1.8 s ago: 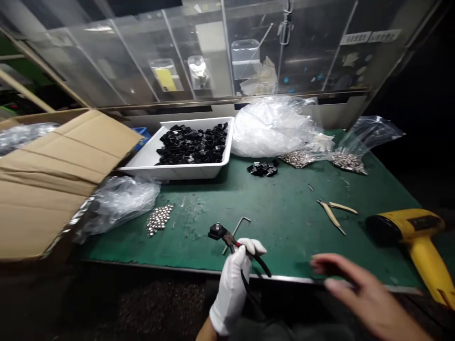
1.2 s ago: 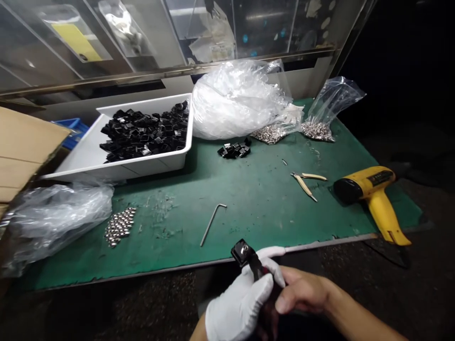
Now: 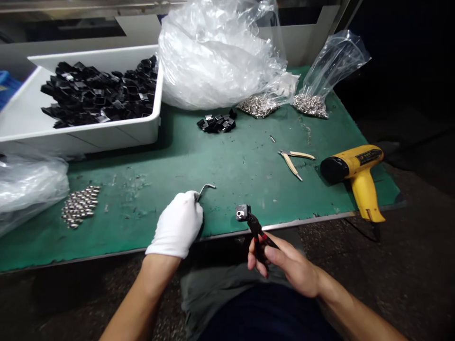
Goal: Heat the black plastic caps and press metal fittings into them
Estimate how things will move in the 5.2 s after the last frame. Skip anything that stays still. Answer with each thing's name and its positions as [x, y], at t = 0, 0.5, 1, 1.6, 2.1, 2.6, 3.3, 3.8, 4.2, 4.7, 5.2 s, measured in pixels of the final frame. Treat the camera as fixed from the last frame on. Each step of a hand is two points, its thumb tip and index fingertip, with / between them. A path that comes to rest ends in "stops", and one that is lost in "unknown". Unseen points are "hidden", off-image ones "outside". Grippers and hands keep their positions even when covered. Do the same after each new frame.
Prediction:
red and black pliers: [259, 237] [254, 235] [250, 234] [249, 241] [255, 249] [255, 249] [246, 244] [250, 237] [256, 237] [257, 235] [249, 236]
metal hex key: [202, 191] [201, 228] [197, 235] [209, 235] [217, 241] [224, 237] [227, 228] [226, 224] [224, 225] [225, 222] [217, 224]
black plastic cap: [244, 212] [238, 213] [235, 214] [232, 220] [235, 229] [241, 227] [238, 221] [238, 215] [241, 216] [241, 214] [231, 214]
small metal fitting: [240, 215] [235, 215] [231, 216] [226, 223] [229, 233] [236, 230] [234, 221] [233, 216] [234, 218] [234, 217] [225, 217]
left hand: [196, 204]/[198, 199] [200, 242]/[199, 225] [198, 250]/[194, 232] [210, 254]/[210, 232] [212, 259]/[218, 239] [221, 246]/[228, 248] [225, 238]/[232, 245] [223, 237]/[230, 245] [223, 234]/[228, 246] [223, 231]/[229, 244] [215, 238]/[223, 244]
right hand: [266, 248]/[252, 254] [256, 250]/[246, 249] [251, 251]/[243, 249] [253, 257]/[244, 251] [261, 259]/[252, 267] [255, 277]/[254, 275] [241, 276]/[241, 270] [245, 264]/[244, 263] [258, 257]/[253, 258] [260, 254]/[253, 249] [252, 256]/[244, 251]

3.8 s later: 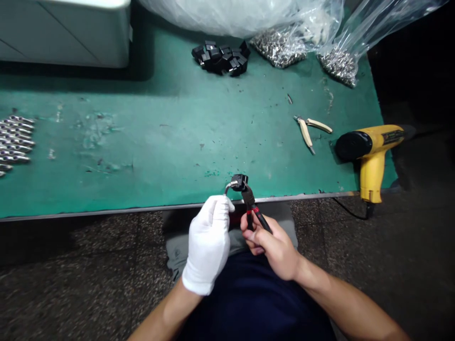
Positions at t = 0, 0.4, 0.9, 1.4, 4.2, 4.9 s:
red and black pliers: [252, 207] [257, 208] [259, 206] [251, 205] [238, 139] [238, 121]
metal hex key: [227, 190] [227, 191] [227, 188] [216, 189] outside [64, 172]
small metal fitting: [235, 183] [237, 185] [235, 183] [225, 183] outside hidden
left hand: [222, 205]/[229, 213] [225, 201]/[229, 214] [224, 198]/[229, 212] [213, 205]/[221, 212] outside unknown
right hand: [246, 234]/[244, 232] [259, 227]/[254, 227] [261, 224]/[253, 219] [253, 226]/[244, 220] [247, 151]/[243, 129] [249, 134]/[247, 113]

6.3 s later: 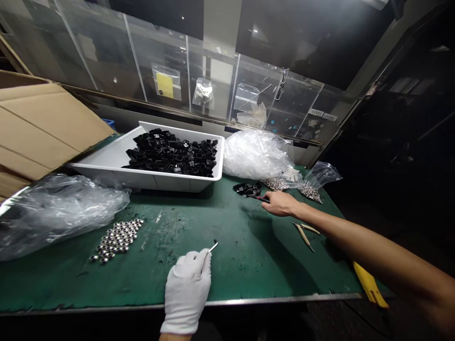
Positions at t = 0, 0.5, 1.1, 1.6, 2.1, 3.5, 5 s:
red and black pliers: [262, 199] [273, 255] [265, 274] [255, 261] [242, 247] [238, 253] [242, 253]
black plastic cap: hidden [269, 230] [270, 252] [261, 242] [248, 231] [246, 234] [251, 237]
yellow heat gun: [365, 277] [365, 277] [365, 277] [357, 244] hidden [328, 263] [327, 258]
left hand: [208, 257]/[207, 253] [267, 288]/[247, 265] [268, 275]/[260, 262] [260, 270]/[247, 264] [243, 253]/[232, 247] [239, 260]/[231, 249] [241, 262]/[234, 252]
right hand: [260, 204]/[264, 204] [282, 271]/[264, 263] [301, 293]/[293, 264] [356, 263]/[368, 254] unknown

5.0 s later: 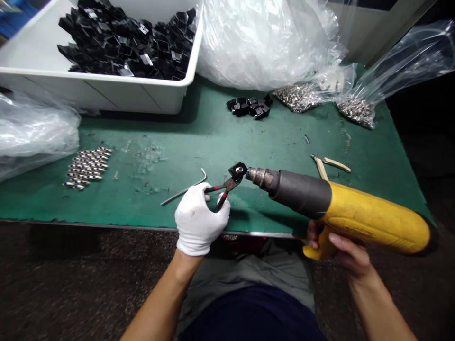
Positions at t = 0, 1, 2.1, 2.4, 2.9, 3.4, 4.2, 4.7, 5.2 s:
red and black pliers: [224, 189] [224, 190] [225, 190] [225, 190] [225, 190] [225, 190] [226, 190] [227, 191] [213, 208]
black plastic cap: [237, 171] [238, 170] [240, 172] [241, 172] [241, 172] [241, 172] [241, 173] [243, 173] [239, 193]
left hand: [222, 198]/[212, 188] [222, 197]/[212, 188] [223, 198]/[212, 188] [222, 198]/[212, 188] [223, 199]/[212, 188] [223, 199]/[212, 189] [222, 199]/[213, 189] [223, 199]/[213, 189] [216, 215]/[217, 203]

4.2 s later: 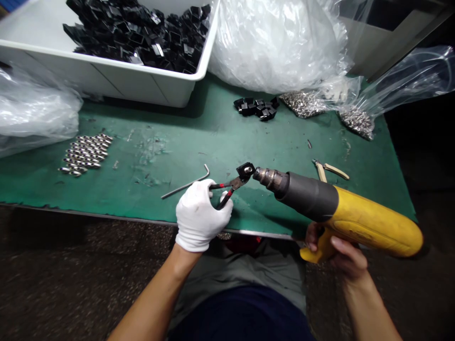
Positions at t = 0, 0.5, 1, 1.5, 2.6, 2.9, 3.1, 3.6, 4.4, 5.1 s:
red and black pliers: [229, 188] [230, 188] [216, 204] [204, 207] [199, 211] stops
black plastic cap: [245, 171] [246, 172] [242, 191] [231, 197] [230, 203] stops
yellow heat gun: [346, 210] [346, 211] [342, 215] [335, 211] [327, 213] stops
left hand: [225, 196]/[216, 185] [225, 197]/[216, 186] [218, 211]/[220, 199] [214, 214]/[217, 205] [203, 220]/[206, 207] stops
right hand: [334, 240]/[317, 230] [334, 239]/[316, 227] [335, 241]/[315, 232] [339, 239]/[316, 240] [333, 241]/[312, 237] stops

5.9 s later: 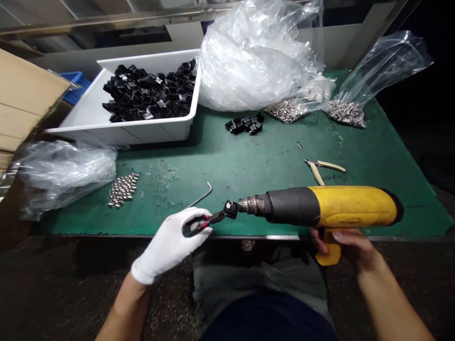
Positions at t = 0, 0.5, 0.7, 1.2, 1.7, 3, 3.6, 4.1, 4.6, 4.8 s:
red and black pliers: [206, 222] [233, 199] [232, 198] [233, 199] [235, 202] [228, 201] [215, 207] stops
black plastic cap: [230, 209] [238, 180] [235, 180] [235, 181] [241, 182] [229, 181] [205, 195] stops
yellow heat gun: [326, 207] [338, 204] [345, 209] [329, 214] [332, 209] [334, 212] [319, 231] [303, 230] [302, 227] [302, 225]
left hand: [212, 227]/[211, 220] [236, 205]/[222, 201] [236, 203]/[221, 201] [236, 203]/[222, 202] [237, 207]/[224, 204] [233, 204]/[220, 207] [226, 207]/[223, 216] stops
right hand: [335, 235]/[314, 236] [335, 233]/[316, 228] [335, 239]/[316, 229] [324, 243]/[306, 237] [326, 240]/[307, 233] [328, 242]/[309, 238] [313, 264]/[292, 264] [300, 260]/[283, 265] [297, 260]/[281, 264] [299, 258]/[281, 260]

